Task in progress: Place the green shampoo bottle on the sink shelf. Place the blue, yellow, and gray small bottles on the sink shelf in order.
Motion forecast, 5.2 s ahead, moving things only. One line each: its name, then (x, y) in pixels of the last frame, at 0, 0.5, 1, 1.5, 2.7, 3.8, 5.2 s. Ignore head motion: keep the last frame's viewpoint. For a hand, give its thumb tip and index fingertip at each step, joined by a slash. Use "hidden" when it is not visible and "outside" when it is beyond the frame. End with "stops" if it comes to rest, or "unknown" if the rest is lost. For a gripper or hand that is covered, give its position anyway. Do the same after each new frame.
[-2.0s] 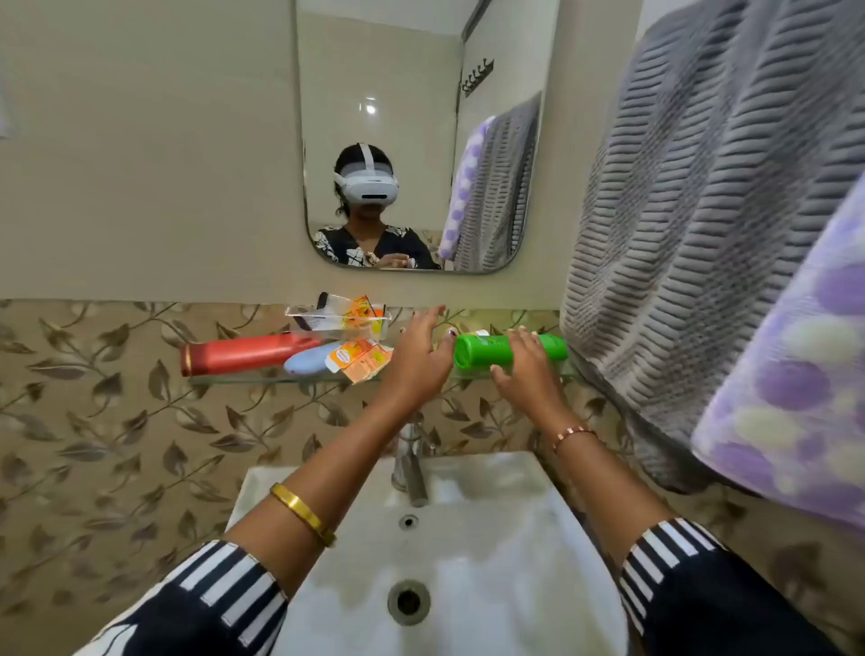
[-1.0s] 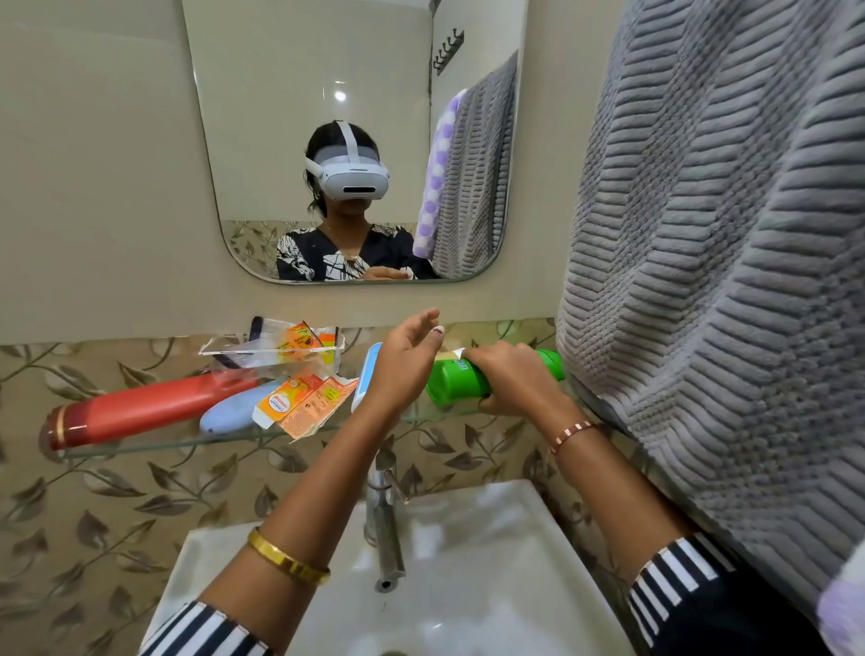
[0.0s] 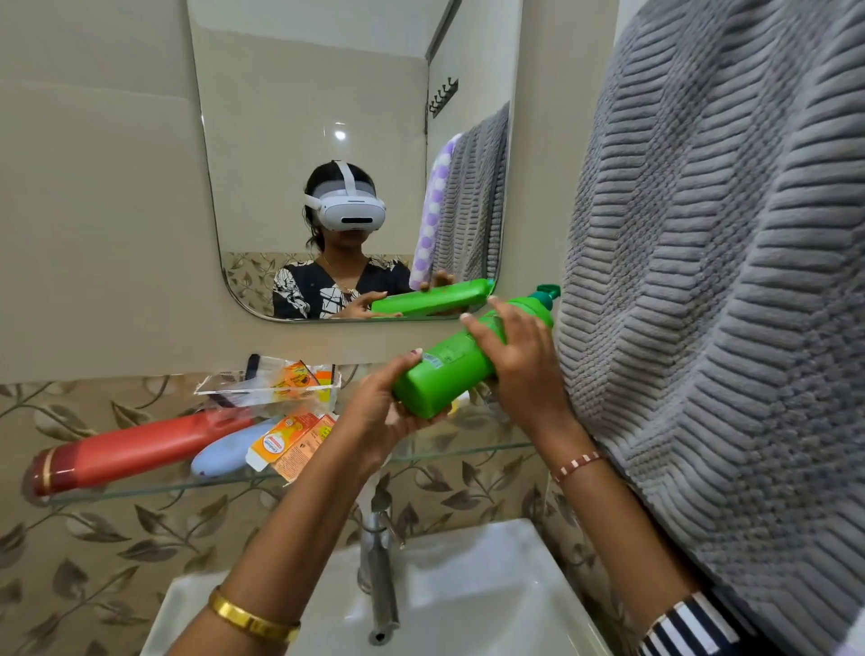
green shampoo pump bottle: (470, 354) (450, 321) (464, 303) (457, 313) (496, 347) stops
blue bottle with white pump: (368, 410) (368, 410) (368, 410) (368, 410) (368, 410) (368, 426) (435, 369)
left hand: (424, 355)/(431, 359) (408, 366)/(450, 371) (415, 339)/(442, 351) (460, 380)/(453, 359) (478, 389)/(464, 354) (324, 390)/(331, 366) (448, 410)/(435, 381)
right hand: (492, 348)/(472, 310) (469, 307)/(454, 303) (438, 295)/(462, 268) (440, 309)/(446, 285) (487, 367)/(501, 339) (383, 478)/(363, 424) (426, 362)/(434, 322)

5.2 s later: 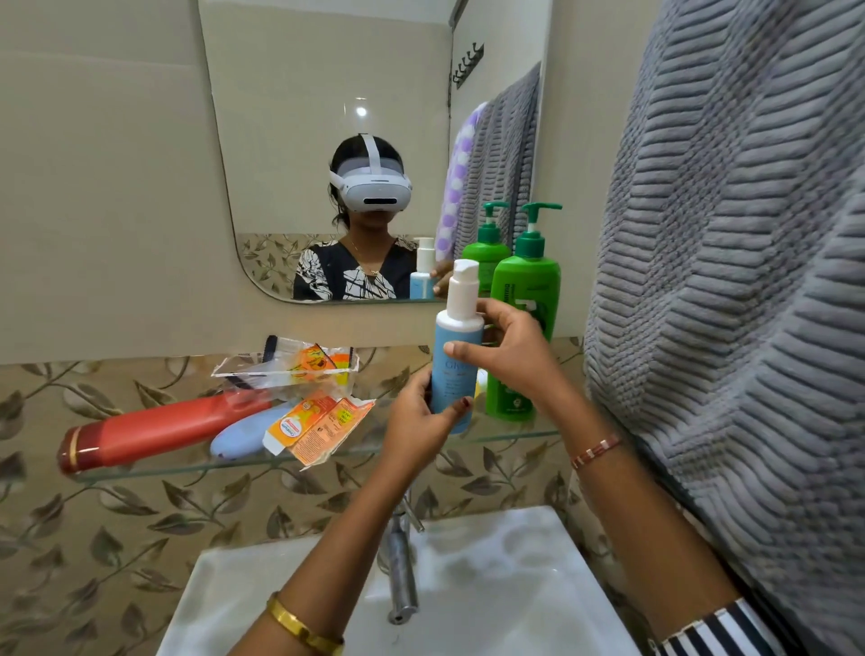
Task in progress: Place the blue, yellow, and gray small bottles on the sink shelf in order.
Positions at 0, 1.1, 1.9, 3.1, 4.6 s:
small yellow bottle: (478, 384) hidden hidden (377, 364) (390, 356)
left hand: (469, 396)/(455, 365) (368, 383)/(371, 350) (312, 392)/(323, 361) (311, 372)/(326, 348) (371, 383)/(389, 364)
right hand: (446, 347)/(454, 304) (425, 400)/(415, 398) (409, 411)/(411, 389) (387, 363)/(374, 320) (389, 338)/(389, 326)

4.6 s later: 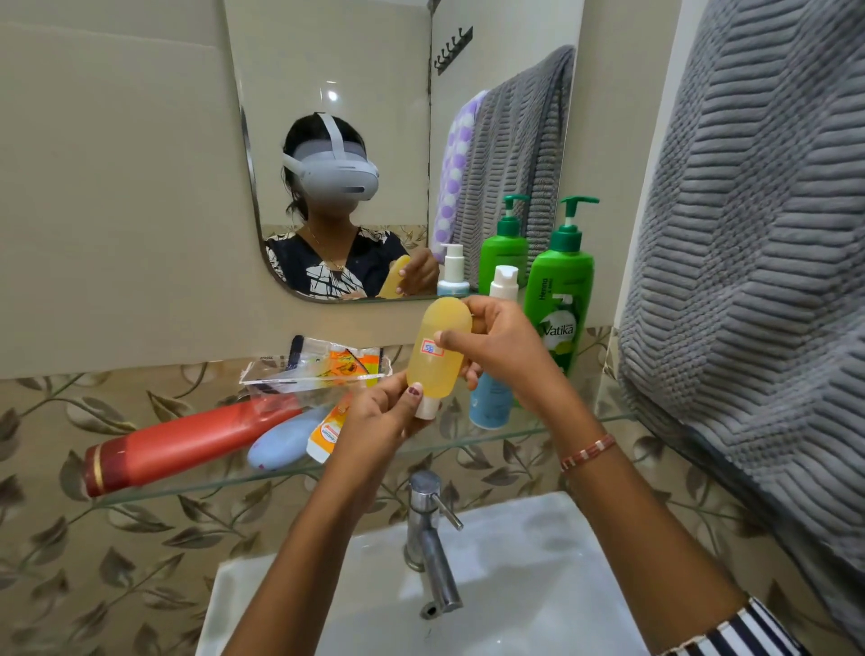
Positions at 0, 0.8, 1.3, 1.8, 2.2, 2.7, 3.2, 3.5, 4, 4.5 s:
small yellow bottle: (438, 356) (457, 387) (441, 396) (420, 408) stops
small gray-blue bottle: (288, 440) (288, 440) (288, 440) (288, 440) (288, 440) (300, 441) (281, 453) (242, 476) (275, 446) (311, 413)
flattened orange carton: (331, 430) (331, 430) (331, 430) (331, 430) (340, 434) (350, 420) (352, 417) (347, 429) (367, 430) (367, 430)
left hand: (421, 384)/(439, 364) (402, 395)/(416, 370) (342, 394)/(355, 362) (272, 448)/(278, 416) (291, 473)/(287, 429) (291, 494)/(290, 439) (255, 482)/(251, 448) (215, 492)/(209, 470) (256, 456)/(270, 440) (283, 440)/(289, 409)
right hand: (436, 338)/(437, 326) (439, 359)/(455, 349) (419, 355)/(421, 346) (350, 461)/(332, 436) (364, 469)/(358, 444) (386, 431)/(370, 429) (387, 427)/(369, 429) (394, 448)/(367, 436) (341, 415)/(338, 401) (308, 429)/(322, 401)

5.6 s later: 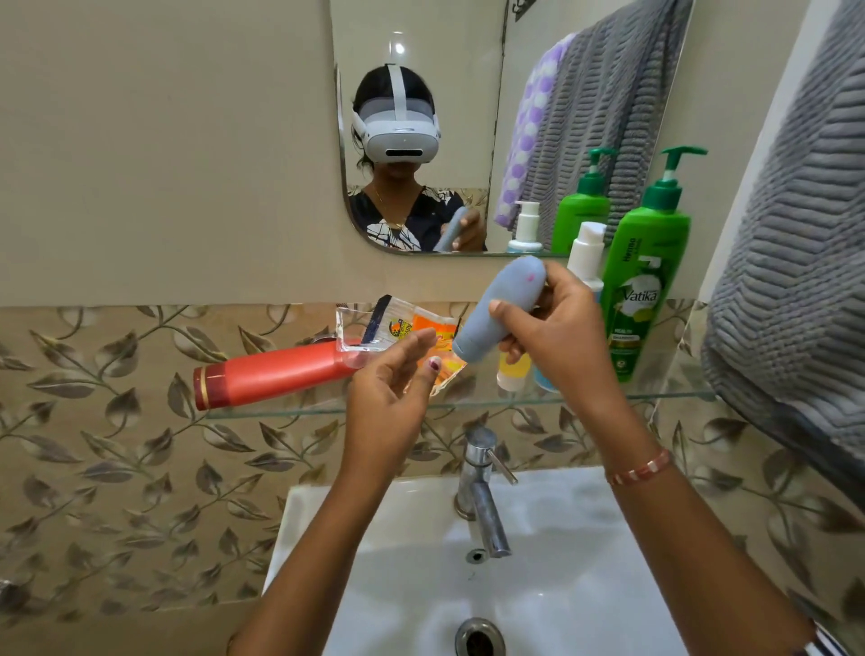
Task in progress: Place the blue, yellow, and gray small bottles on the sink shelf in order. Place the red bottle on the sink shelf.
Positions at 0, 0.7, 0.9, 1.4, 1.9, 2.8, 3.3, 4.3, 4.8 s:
small gray-blue bottle: (500, 308) (480, 341) stops
red bottle: (281, 373) (281, 373) (281, 373) (281, 373) (281, 373) (284, 369) (290, 371) (94, 374) (166, 365)
flattened orange carton: (445, 371) (430, 365) (429, 364) (435, 366) (424, 372) hidden hidden (306, 377) (344, 362)
clear plastic package with orange label: (399, 331) (399, 331) (395, 344) (393, 348) (386, 347) (371, 354) (374, 358) (267, 356) (268, 348)
left hand: (434, 359)/(431, 321) (424, 400)/(438, 375) (416, 403)/(431, 377) (421, 402)/(424, 368) (409, 392)/(415, 360) (304, 377)/(292, 326) (322, 388)/(307, 352) (141, 395)/(72, 330) (203, 391)/(150, 318)
right hand: (494, 301)/(508, 288) (469, 339)/(480, 304) (470, 335)/(477, 289) (468, 335)/(488, 278) (448, 336)/(451, 304) (416, 379)/(405, 381) (407, 385)/(385, 377) (321, 369)/(299, 371) (313, 412)/(292, 354)

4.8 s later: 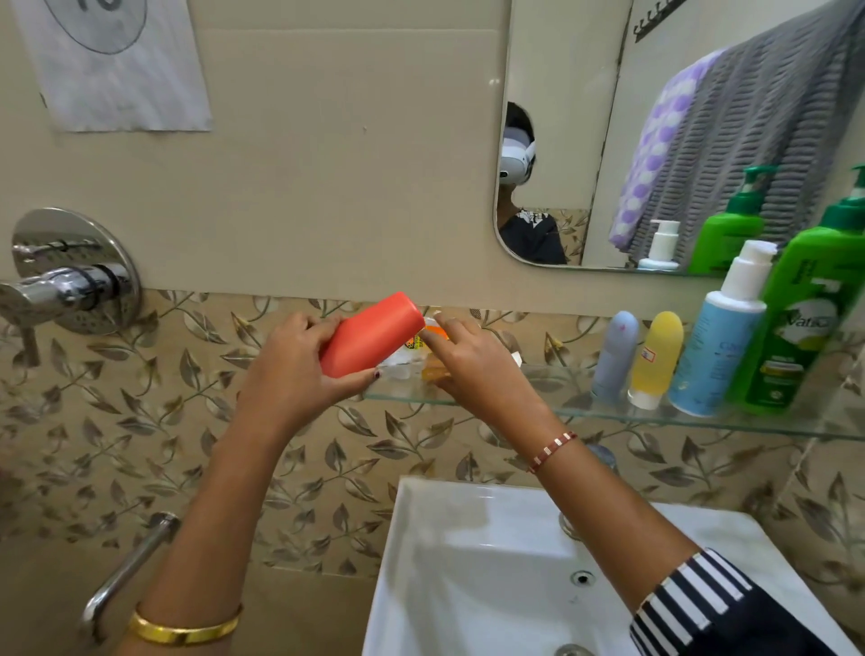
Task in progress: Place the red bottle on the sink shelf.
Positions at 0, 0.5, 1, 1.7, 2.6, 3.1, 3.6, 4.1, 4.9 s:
red bottle: (349, 346) (365, 332) (415, 292) (517, 305) (577, 297) (577, 313) stops
left hand: (378, 371)/(339, 307) (393, 356)/(356, 288) (414, 249)/(426, 268) (468, 265)/(488, 292) (564, 351)/(557, 311) (572, 354)/(559, 321) (569, 359)/(555, 326) (559, 356)/(544, 313) (549, 330)/(536, 289)
right hand: (449, 404)/(436, 350) (440, 368)/(446, 321) (458, 352)/(447, 318) (551, 325)/(567, 285) (583, 227)/(591, 202) (566, 286)/(587, 228) (565, 282)/(581, 220) (571, 288)/(588, 221) (570, 293)/(591, 216)

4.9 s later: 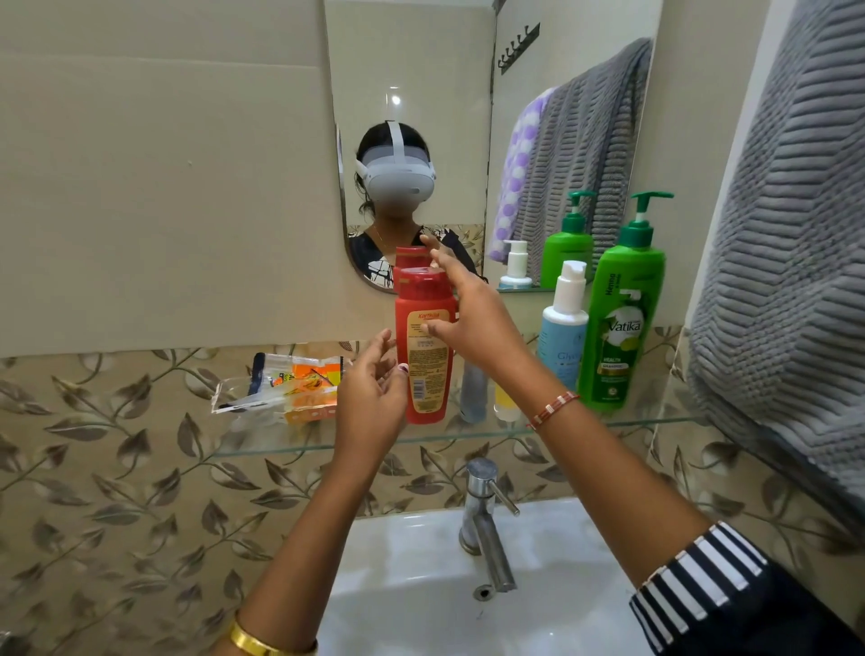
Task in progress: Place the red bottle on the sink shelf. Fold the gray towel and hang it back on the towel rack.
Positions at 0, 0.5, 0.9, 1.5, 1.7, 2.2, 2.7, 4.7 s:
gray ribbed towel: (784, 277) (784, 277) (784, 277) (784, 277) (784, 277) (784, 277) outside hidden
left hand: (402, 360)/(387, 320) (404, 367)/(397, 323) (410, 332)/(402, 282) (785, 174)/(802, 76) outside outside outside unknown
right hand: (420, 321)/(431, 246) (422, 323)/(430, 253) (447, 293)/(473, 236) outside outside unknown

